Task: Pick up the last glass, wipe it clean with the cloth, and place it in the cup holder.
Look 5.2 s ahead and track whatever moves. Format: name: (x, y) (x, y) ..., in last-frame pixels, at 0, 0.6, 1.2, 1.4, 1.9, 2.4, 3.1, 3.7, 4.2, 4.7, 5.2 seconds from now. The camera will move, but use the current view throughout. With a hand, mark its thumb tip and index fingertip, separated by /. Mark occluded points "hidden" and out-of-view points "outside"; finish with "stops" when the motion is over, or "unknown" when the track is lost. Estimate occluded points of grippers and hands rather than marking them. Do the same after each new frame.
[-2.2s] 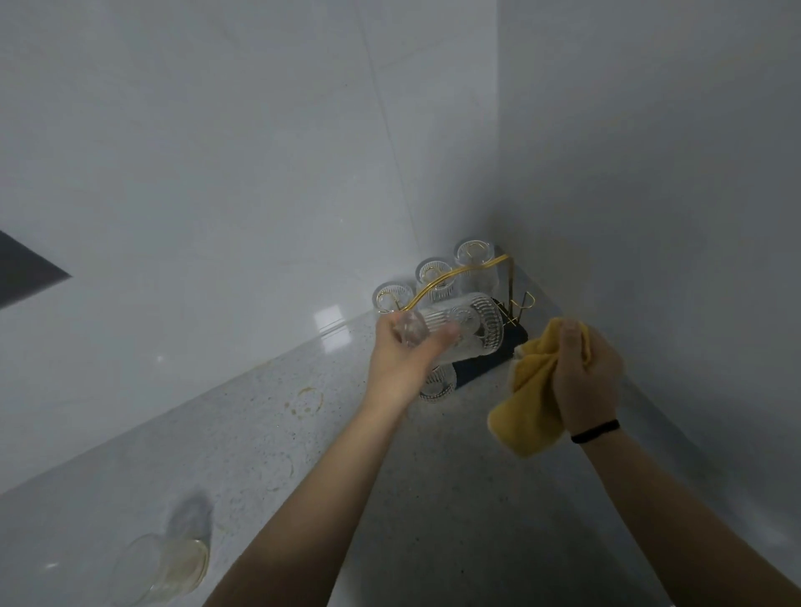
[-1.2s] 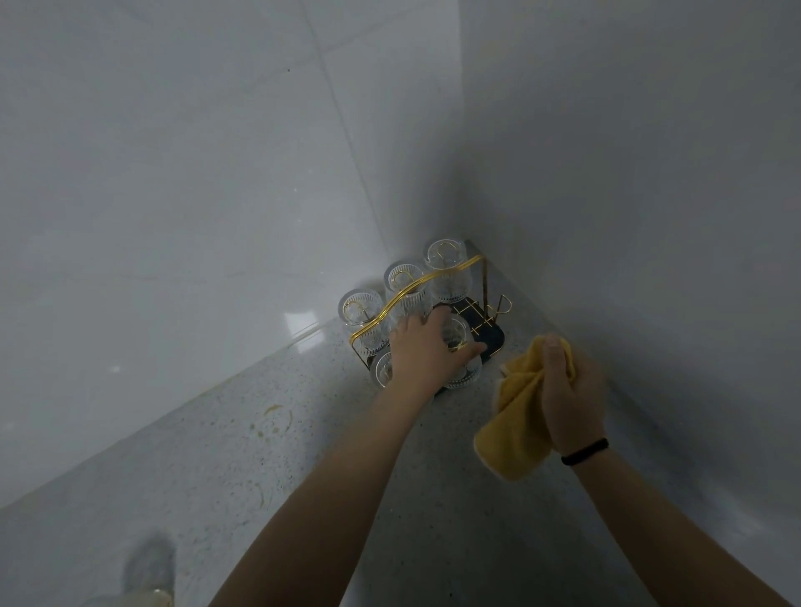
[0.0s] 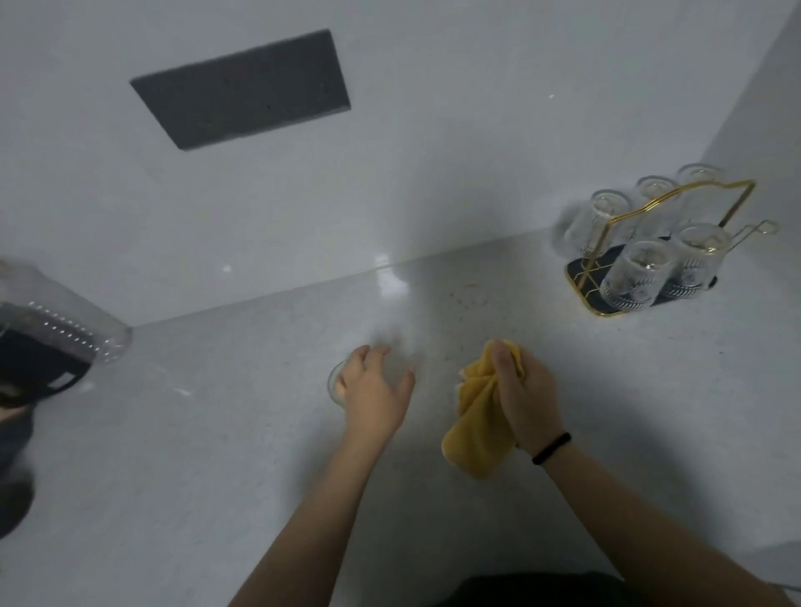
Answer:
clear ribbed drinking glass: (350, 382) (370, 382) (429, 354) (435, 355) (445, 354) (461, 361) (460, 353) (454, 343) (444, 339) (461, 344) (453, 342)
yellow cloth: (482, 411) (451, 422) (454, 408) (463, 425) (467, 438) (485, 422) (486, 423) (466, 430) (460, 435) (474, 423) (476, 416)
left hand: (408, 365)/(383, 343) (383, 386)/(342, 338) (448, 333)/(463, 334) (448, 326)/(469, 337) (454, 313)/(476, 331) (467, 323)/(492, 335) (477, 319)/(483, 326) (439, 299)/(460, 313) (448, 309)/(470, 324) (498, 320)/(484, 329) (460, 324)/(484, 347)
right hand: (497, 344)/(495, 375) (466, 363)/(456, 379) (468, 327)/(447, 318) (482, 335)/(456, 315) (472, 366)/(480, 305) (517, 315)/(468, 326) (525, 313)/(479, 308) (496, 353)/(479, 314) (480, 349)/(454, 315) (500, 354)/(488, 306) (505, 319)/(461, 317)

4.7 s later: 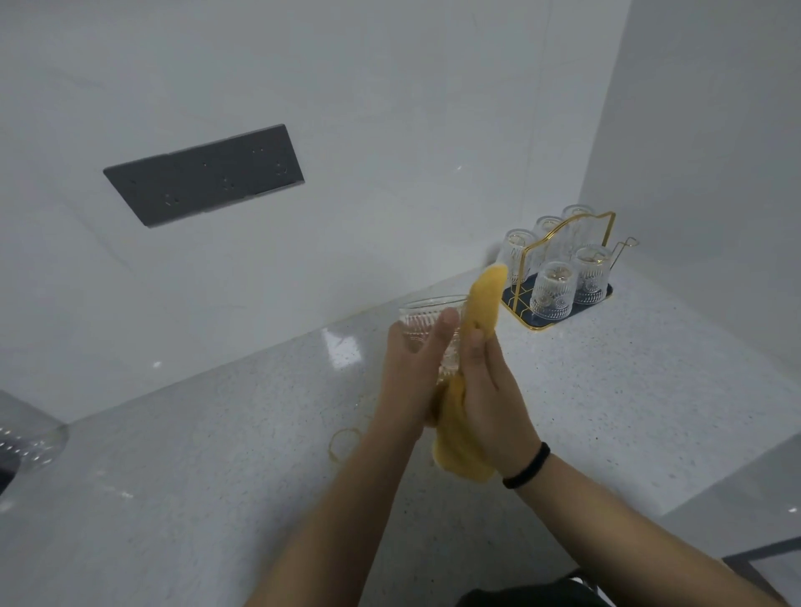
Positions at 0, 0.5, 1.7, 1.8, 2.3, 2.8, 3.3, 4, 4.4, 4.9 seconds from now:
clear ribbed drinking glass: (436, 342) (429, 343) (438, 331) (437, 332) (453, 357) (463, 356) (468, 388) (471, 370) (471, 359) (463, 361)
yellow cloth: (461, 394) (460, 393) (461, 399) (464, 396) (498, 371) (498, 399) (528, 459) (523, 425) (521, 423) (511, 414)
left hand: (463, 305)/(452, 323) (434, 317)/(455, 337) (439, 299)/(443, 307) (446, 295)/(433, 316) (461, 332)/(476, 337) (459, 339)/(470, 345) (460, 365)/(466, 359) (465, 358)/(472, 354) (469, 376)/(453, 339) (466, 352)/(461, 343)
right hand: (470, 327)/(452, 303) (468, 304)/(432, 319) (486, 300)/(443, 308) (478, 314)/(450, 308) (513, 284)/(476, 283) (502, 285)/(517, 336) (488, 458)/(448, 417) (483, 424)/(464, 395) (489, 383)/(446, 363) (476, 409)/(452, 374)

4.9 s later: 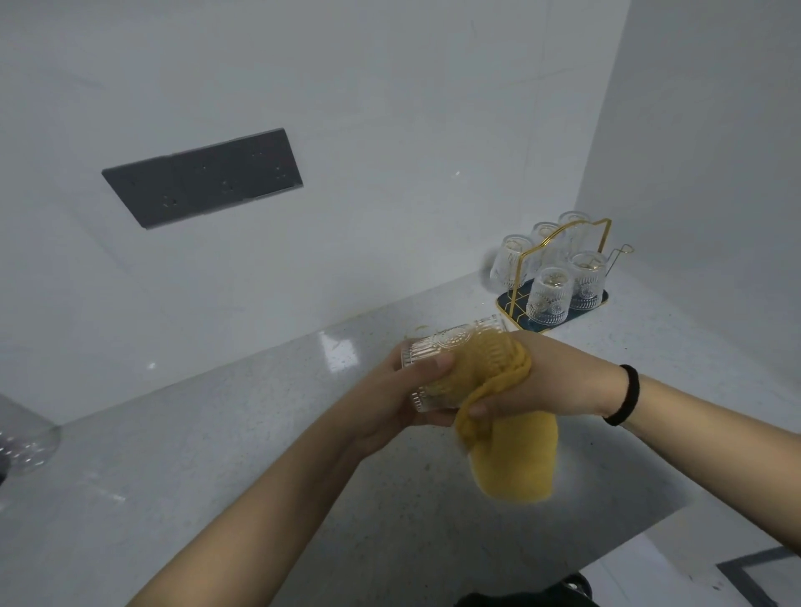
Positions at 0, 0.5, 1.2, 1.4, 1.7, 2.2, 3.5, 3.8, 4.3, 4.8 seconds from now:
clear ribbed drinking glass: (458, 365) (462, 366) (460, 370) (464, 366) (463, 367) (475, 374) (440, 300) (426, 300) (440, 326) (471, 384)
yellow cloth: (506, 419) (510, 428) (505, 425) (513, 410) (513, 421) (522, 434) (473, 378) (470, 377) (483, 376) (521, 404)
left hand: (461, 357)/(457, 348) (466, 381)/(452, 340) (459, 368)/(465, 360) (463, 365)/(466, 361) (451, 347)/(476, 368) (474, 363)/(484, 364) (476, 302)/(463, 294) (457, 291)/(451, 296) (475, 328)/(474, 331) (485, 373)/(514, 381)
right hand: (471, 414)/(447, 379) (490, 409)/(439, 372) (474, 423)/(451, 397) (483, 413)/(459, 394) (484, 418)/(458, 391) (493, 432)/(467, 414) (512, 311)/(443, 305) (505, 314)/(442, 339) (509, 289)/(466, 308) (507, 288)/(529, 341)

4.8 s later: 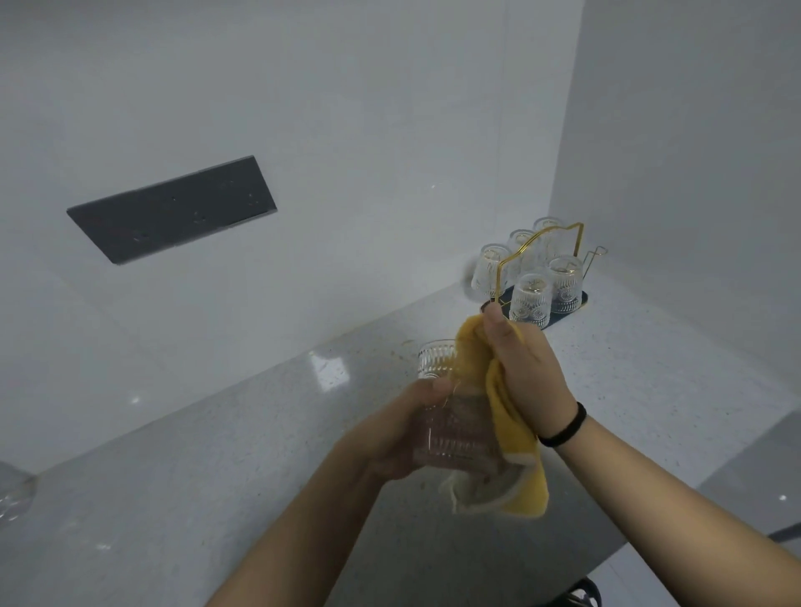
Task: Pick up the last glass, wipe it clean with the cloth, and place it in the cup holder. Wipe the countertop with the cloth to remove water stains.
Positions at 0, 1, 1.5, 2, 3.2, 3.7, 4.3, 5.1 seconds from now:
clear ribbed drinking glass: (453, 403) (607, 290) (631, 259) (623, 251) (613, 245) (599, 242) (592, 264) (592, 266)
yellow cloth: (503, 419) (672, 296) (695, 253) (679, 245) (668, 241) (679, 268) (667, 271) (627, 278)
left hand: (465, 392)/(496, 395) (591, 275)/(618, 296) (615, 248)/(652, 265) (614, 235)/(650, 259) (608, 225)/(610, 240) (623, 231)/(590, 212) (619, 262)/(586, 242) (612, 251)/(608, 262)
right hand: (481, 304)/(506, 355) (694, 208)/(683, 260) (693, 193)/(704, 228) (672, 190)/(684, 219) (675, 200)/(674, 225) (684, 230)/(692, 248) (672, 235)/(682, 253) (632, 218)/(601, 252)

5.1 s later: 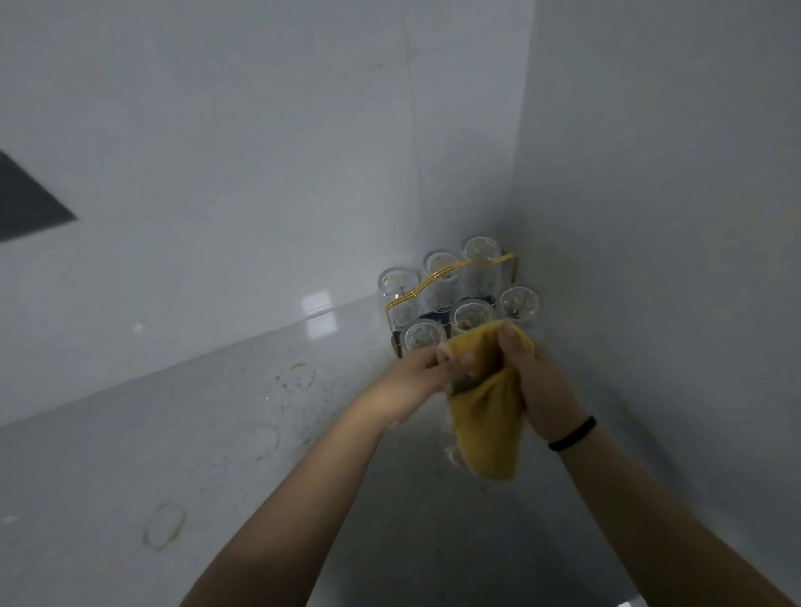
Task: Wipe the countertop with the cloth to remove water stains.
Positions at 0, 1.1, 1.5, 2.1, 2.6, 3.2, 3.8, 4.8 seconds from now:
yellow cloth: (486, 398) (98, 561) (50, 549) (42, 569) (136, 597) (233, 553) (159, 525) (278, 381)
left hand: (475, 353)/(486, 353) (50, 479)/(38, 485) (49, 493)/outside (2, 499)/outside (97, 481)/(107, 463) (207, 565)/(221, 544) (150, 537)/(155, 508) (271, 387)/(272, 359)
right hand: (497, 321)/(470, 345) (48, 491)/(37, 469) (24, 433)/outside (71, 482)/(77, 475) (151, 462)/(168, 452) (229, 563)/(248, 527) (155, 521)/(177, 495) (277, 378)/(288, 361)

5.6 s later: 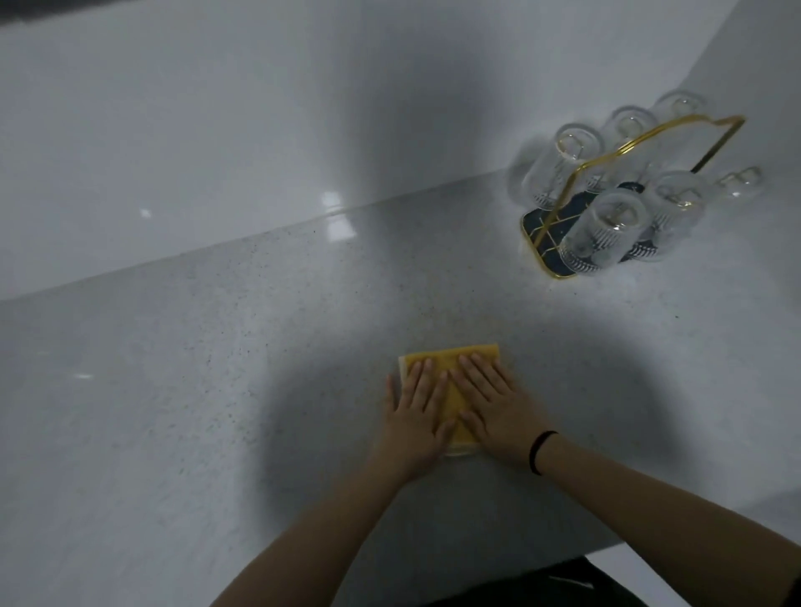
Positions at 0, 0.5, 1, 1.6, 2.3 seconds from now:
yellow cloth: (451, 397) (463, 454) (468, 438) (466, 417) (458, 406)
left hand: (450, 407)/(434, 374) (457, 471)/(444, 430) (439, 401)/(424, 399) (438, 408)/(426, 409) (448, 442)/(446, 404)
right hand: (460, 398)/(458, 361) (472, 452)/(466, 419) (491, 381)/(495, 375) (499, 392)/(499, 382) (482, 410)/(477, 386)

